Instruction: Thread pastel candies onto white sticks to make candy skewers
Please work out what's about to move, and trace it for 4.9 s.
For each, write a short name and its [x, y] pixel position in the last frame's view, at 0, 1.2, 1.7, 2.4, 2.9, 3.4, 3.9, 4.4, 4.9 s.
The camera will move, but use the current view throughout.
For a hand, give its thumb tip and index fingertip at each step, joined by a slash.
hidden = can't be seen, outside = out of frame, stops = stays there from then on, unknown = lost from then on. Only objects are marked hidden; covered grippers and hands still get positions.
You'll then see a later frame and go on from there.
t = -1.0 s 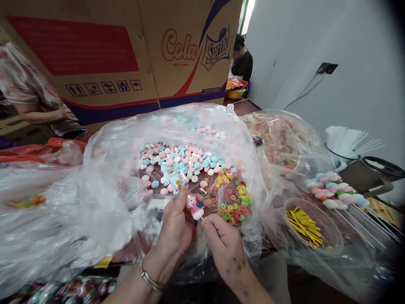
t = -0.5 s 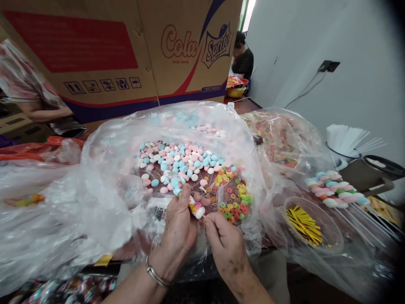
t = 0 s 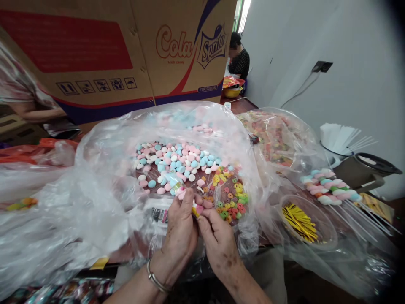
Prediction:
candy skewer in clear printed wrapper: [192, 205] [197, 189] [188, 223] [218, 232] [198, 223] [202, 223] [218, 233] [219, 236] [218, 226]
gold twist tie: hidden hidden hidden hidden hidden hidden [286, 204] [232, 216] hidden
right hand: [203, 218]/[196, 222] [200, 207]/[203, 208] [201, 214]/[198, 221] [214, 225]/[222, 246] [294, 218]/[292, 220] [305, 215]/[289, 207] [295, 207]/[284, 207] [232, 217]/[233, 230] [227, 225]/[220, 223]

